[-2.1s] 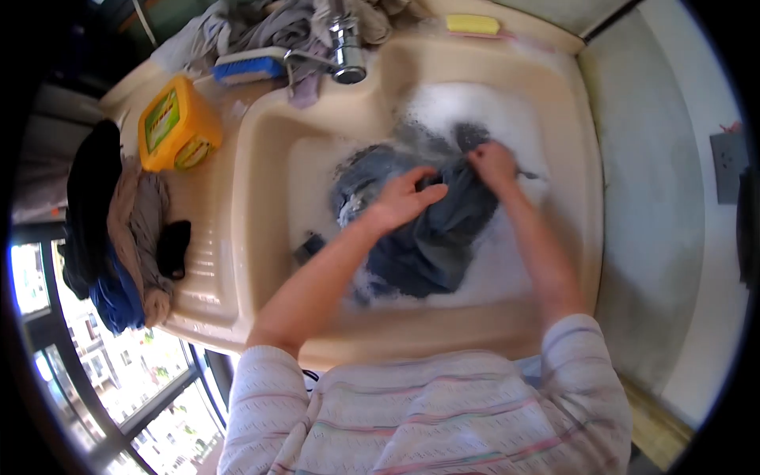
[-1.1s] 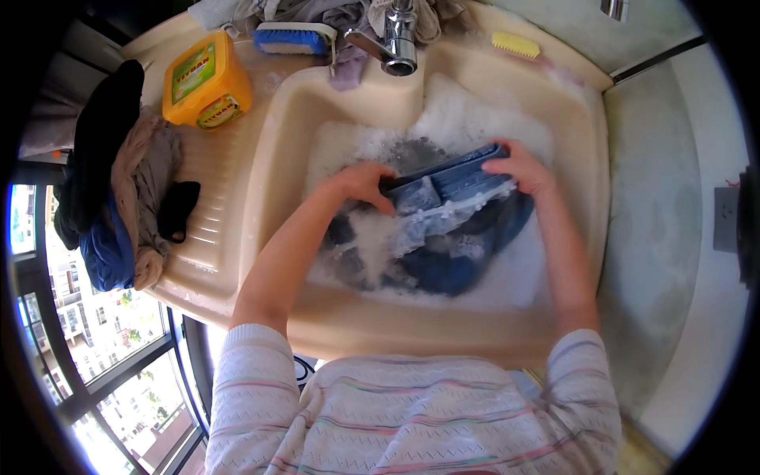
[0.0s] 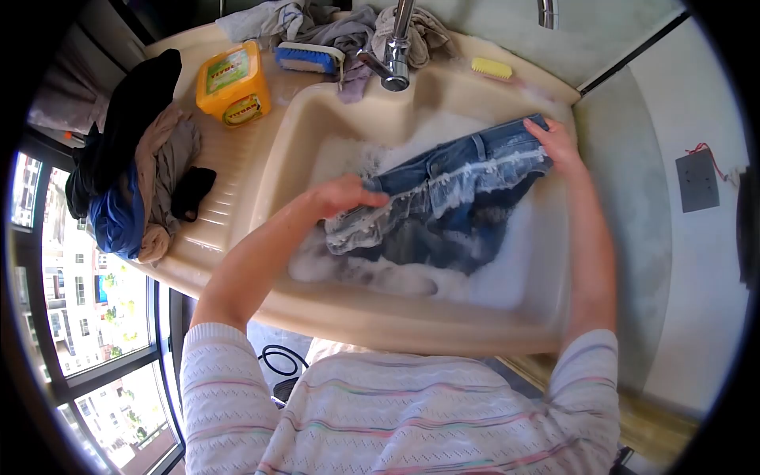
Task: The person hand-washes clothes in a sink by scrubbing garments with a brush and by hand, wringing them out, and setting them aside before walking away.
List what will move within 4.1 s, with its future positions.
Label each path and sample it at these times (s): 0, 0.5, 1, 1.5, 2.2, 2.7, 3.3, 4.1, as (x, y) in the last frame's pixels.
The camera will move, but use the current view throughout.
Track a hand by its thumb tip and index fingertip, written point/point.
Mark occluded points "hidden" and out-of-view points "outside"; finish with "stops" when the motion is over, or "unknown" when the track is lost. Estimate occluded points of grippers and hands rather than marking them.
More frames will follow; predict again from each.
blue jeans with white lace trim: (449, 199) (423, 216) (438, 229) (473, 191) (447, 236) (433, 223) (436, 234) (425, 213)
left hand: (380, 201)/(373, 203) (427, 218)/(421, 217) (398, 240)/(396, 237) (474, 137)/(478, 121) (434, 145)/(474, 111) (451, 198)/(463, 201) (452, 209)/(459, 210) (421, 179)/(444, 183)
right hand: (525, 122)/(521, 127) (427, 253)/(418, 231) (442, 205)/(426, 191) (534, 144)/(532, 91) (501, 232)/(524, 141) (434, 142)/(438, 144) (452, 164)/(449, 159) (499, 136)/(454, 114)

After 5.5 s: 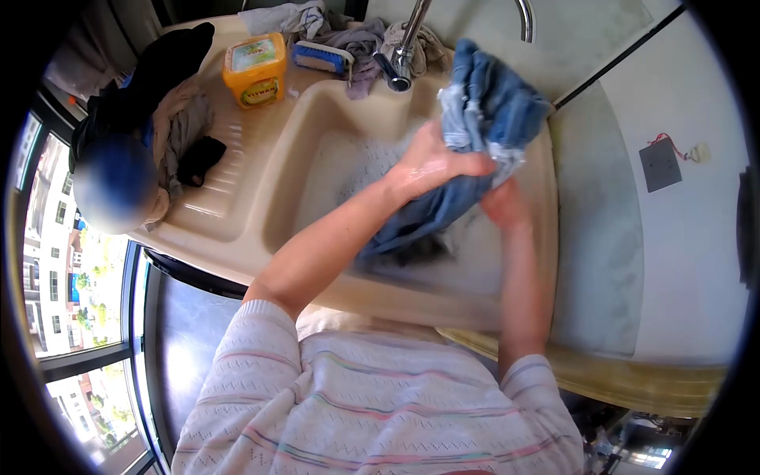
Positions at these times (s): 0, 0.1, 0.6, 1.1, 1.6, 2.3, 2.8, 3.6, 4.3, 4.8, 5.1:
blue jeans with white lace trim: (469, 148) (503, 147) (514, 173) (487, 171) (519, 166) (376, 172) (376, 154) (348, 195) (323, 204) (348, 207) (338, 208)
left hand: (493, 169)/(484, 132) (522, 170)/(511, 116) (463, 170)/(502, 170) (474, 212)/(462, 194) (423, 183)/(426, 229) (400, 148)/(424, 161) (407, 147)/(414, 126) (378, 192)/(384, 182) (387, 199)/(396, 194) (382, 197)/(393, 195) (380, 195)/(393, 193)
right hand: (490, 181)/(483, 142) (462, 209)/(469, 156) (576, 152)/(536, 113) (501, 152)/(509, 144) (536, 159)/(519, 144) (431, 223)/(458, 158) (436, 142)/(434, 136) (409, 145)/(393, 144) (388, 135)/(392, 129) (469, 139)/(433, 104) (456, 120)/(435, 113)

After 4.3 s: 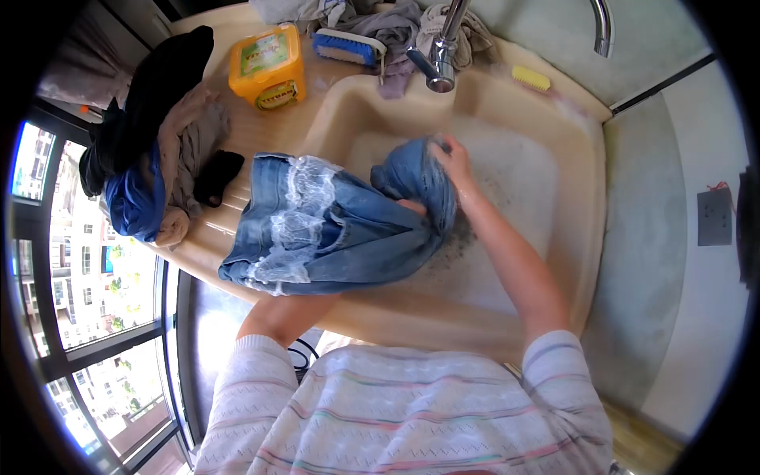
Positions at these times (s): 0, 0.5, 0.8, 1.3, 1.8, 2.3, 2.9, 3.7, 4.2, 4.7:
blue jeans with white lace trim: (350, 232) (366, 240) (354, 235) (321, 237) (321, 230) (323, 228) (222, 191) (240, 141) (257, 139) (170, 178)
left hand: (420, 237)/(431, 224) (414, 233)/(428, 222) (413, 230)/(428, 220) (391, 240)/(408, 230) (407, 219)/(419, 213) (409, 211)/(421, 205) (275, 111)/(298, 98) (236, 198)/(251, 168) (241, 201)/(254, 172) (313, 88)/(329, 60)
right hand: (426, 144)/(432, 134) (521, 177)/(480, 122) (506, 143)/(482, 127) (400, 141)/(407, 126) (381, 137)/(394, 120) (377, 132)/(392, 116) (284, 135)/(306, 78) (250, 114)/(259, 89) (436, 264)/(433, 254) (484, 216)/(487, 203)

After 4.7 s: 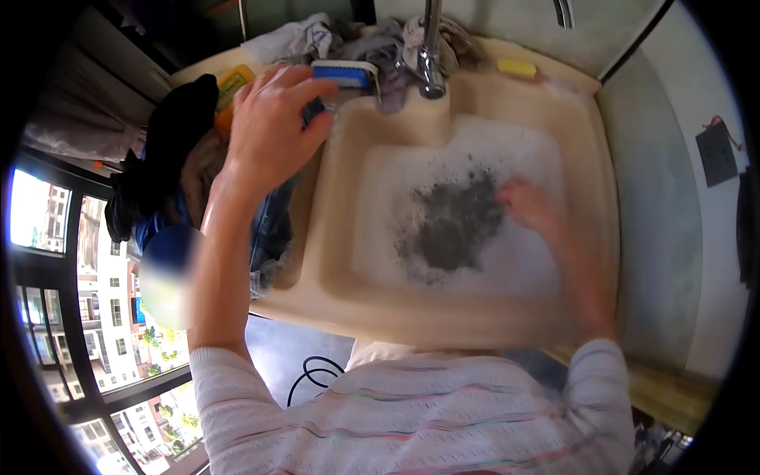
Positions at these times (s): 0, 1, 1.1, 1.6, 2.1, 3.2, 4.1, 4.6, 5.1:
white towel: (294, 42) (299, 19) (397, 120) (274, 256) (407, 183) (340, 181) (315, 46) (286, 47) (286, 47)
left hand: (317, 113)/(326, 87) outside (449, 145)/(458, 104) (406, 219)/(415, 203) (418, 189)/(431, 152) (387, 136)/(395, 120) (315, 38)/(317, 25) (301, 91)/(313, 61) (330, 440)/(325, 434)
right hand: (499, 209)/(500, 196) (475, 111)/(439, 101) (444, 118)/(421, 102) (287, 325)/(268, 294) (458, 114)/(434, 105) (352, 167)/(324, 143) (505, 239)/(497, 232) (464, 260)/(449, 248) (337, 463)/(307, 467)

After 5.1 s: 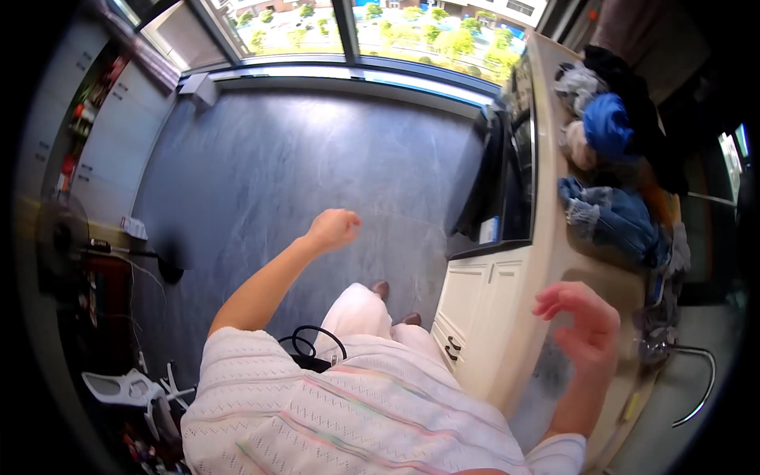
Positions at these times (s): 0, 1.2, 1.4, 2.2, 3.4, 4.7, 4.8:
left hand: (350, 227)/(356, 222) (271, 424)/(277, 423) (325, 429)/(327, 429) outside outside outside outside
right hand: (557, 331)/(557, 296) (169, 292)/(172, 298) (157, 331)/(159, 337) (179, 426)/(181, 425) outside outside outside

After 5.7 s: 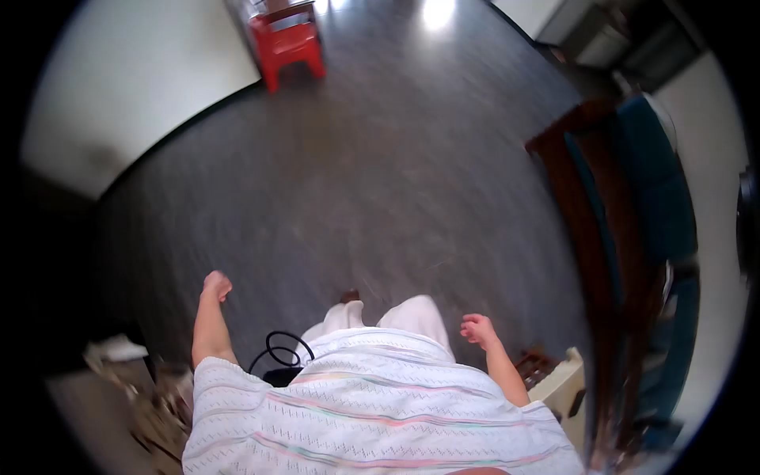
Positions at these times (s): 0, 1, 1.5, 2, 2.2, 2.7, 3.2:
left hand: (227, 288)/(227, 291) (402, 40)/(398, 41) (485, 32)/(482, 33) (525, 21)/(522, 20) (573, 32)/(572, 32) (558, 28)/(557, 28) (611, 51)/(609, 52)
right hand: (466, 325)/(464, 318) (546, 136)/(544, 137) (576, 90)/(574, 91) (592, 90)/(590, 92) (595, 96)/(592, 97) (620, 81)/(619, 81) (633, 94)/(631, 95)

